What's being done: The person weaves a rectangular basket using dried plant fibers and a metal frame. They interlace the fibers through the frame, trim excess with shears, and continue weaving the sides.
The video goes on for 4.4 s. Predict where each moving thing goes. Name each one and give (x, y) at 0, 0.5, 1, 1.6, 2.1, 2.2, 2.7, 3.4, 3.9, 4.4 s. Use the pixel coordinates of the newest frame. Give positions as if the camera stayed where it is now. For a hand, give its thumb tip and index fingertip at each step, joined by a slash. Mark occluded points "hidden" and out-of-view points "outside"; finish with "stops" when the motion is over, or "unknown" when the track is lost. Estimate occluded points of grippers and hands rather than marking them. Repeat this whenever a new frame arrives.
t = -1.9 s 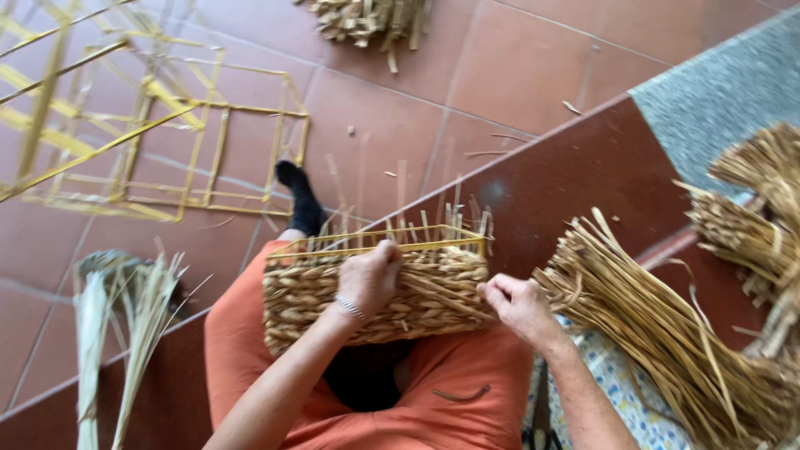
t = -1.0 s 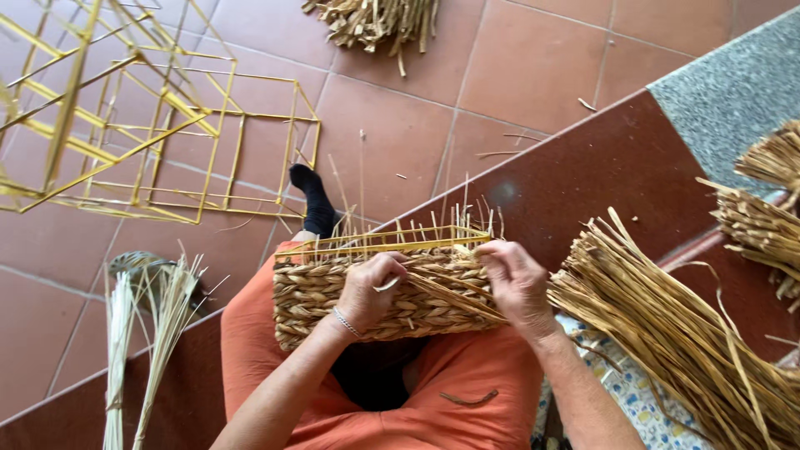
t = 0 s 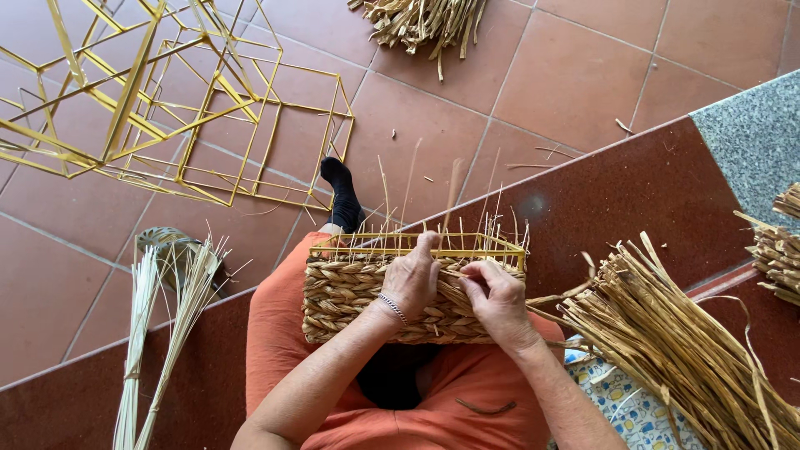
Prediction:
dried fiber weaving strands: (525, 304) (533, 306) (541, 301) (470, 269) (469, 283) (478, 287) (503, 279) (560, 251) (517, 297) (551, 288)
left hand: (435, 264)/(434, 241) (453, 268)/(442, 270) (448, 271)/(454, 264) (452, 269)/(452, 259) (449, 266)/(442, 266) (450, 261)/(444, 259) (448, 267)/(448, 259) (474, 282)/(465, 275) (467, 263)/(460, 258) (462, 267)/(454, 266)
right hand: (461, 280)/(465, 272) (463, 295)/(462, 278) (473, 293)/(475, 280) (473, 267)/(474, 263) (475, 282)/(491, 282) (493, 284)/(504, 284) (487, 302)/(496, 287) (495, 233)/(491, 232) (502, 264)/(507, 262) (473, 271)/(493, 274)

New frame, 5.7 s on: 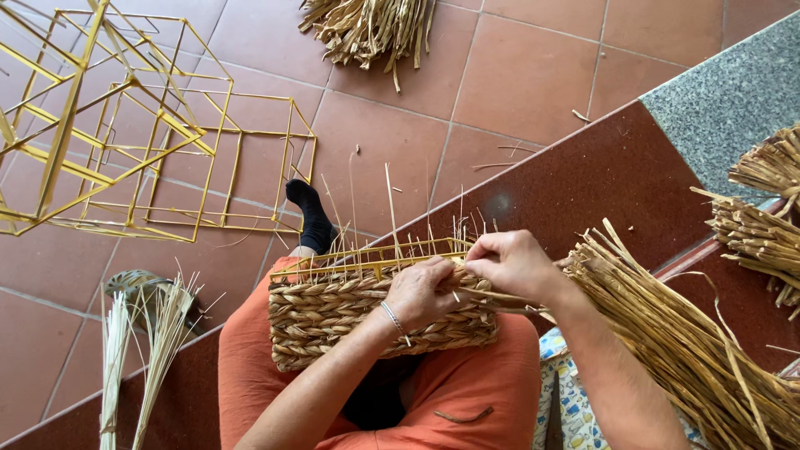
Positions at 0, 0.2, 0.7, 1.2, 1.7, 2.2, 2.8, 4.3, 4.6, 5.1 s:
dried fiber weaving strands: (500, 297) (494, 288) (481, 285) (484, 285) (501, 295) (486, 286) (496, 285) (493, 232) (484, 238) (493, 269)
left hand: (455, 293)/(445, 285) (450, 276)/(449, 257) (447, 258)/(442, 242) (449, 259)/(456, 250) (469, 290)/(458, 281) (454, 274)/(455, 270) (455, 260)/(470, 246) (465, 269)/(465, 254) (473, 293)/(467, 281) (425, 355)/(440, 336)
right hand: (470, 269)/(472, 263) (469, 264)/(477, 255) (477, 273)/(486, 273) (485, 295)/(493, 282) (475, 261)/(481, 258) (474, 262)/(492, 263) (503, 299)/(502, 287) (486, 257)/(485, 249) (483, 260)/(492, 255) (500, 252)/(509, 245)

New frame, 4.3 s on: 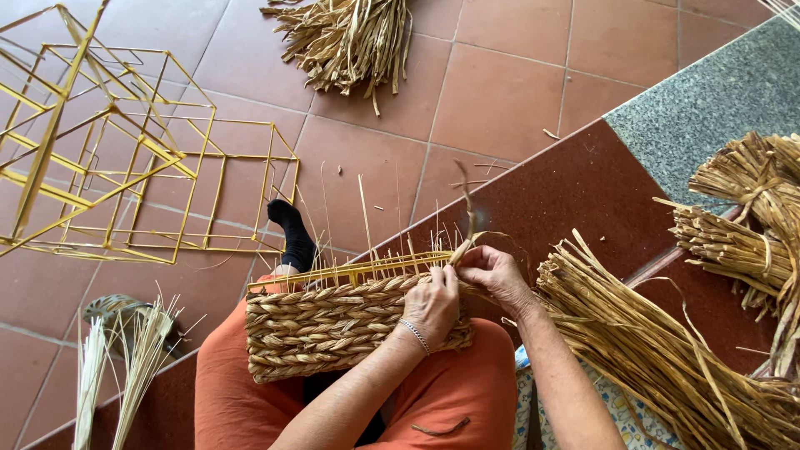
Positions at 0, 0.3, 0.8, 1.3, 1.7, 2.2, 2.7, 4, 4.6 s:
rectangular woven basket on yellow metal frame: (356, 320) (360, 321) (371, 314) (379, 307) (376, 314) (377, 313) (373, 313) stops
dried fiber weaving strands: (469, 245) (460, 251) (471, 282) (481, 264) (493, 266) (499, 271) stops
left hand: (443, 283)/(443, 268) (451, 305)/(445, 294) (402, 367)/(415, 347) (290, 293)/(258, 273) (292, 302)/(260, 281) stops
right hand: (463, 270)/(462, 262) (460, 272)/(468, 267) (478, 265)/(486, 257) (488, 250)/(482, 248) (507, 254)/(504, 255) (552, 264)/(601, 262) (385, 269)/(387, 265) (389, 248)/(395, 250) (424, 266)/(423, 261)

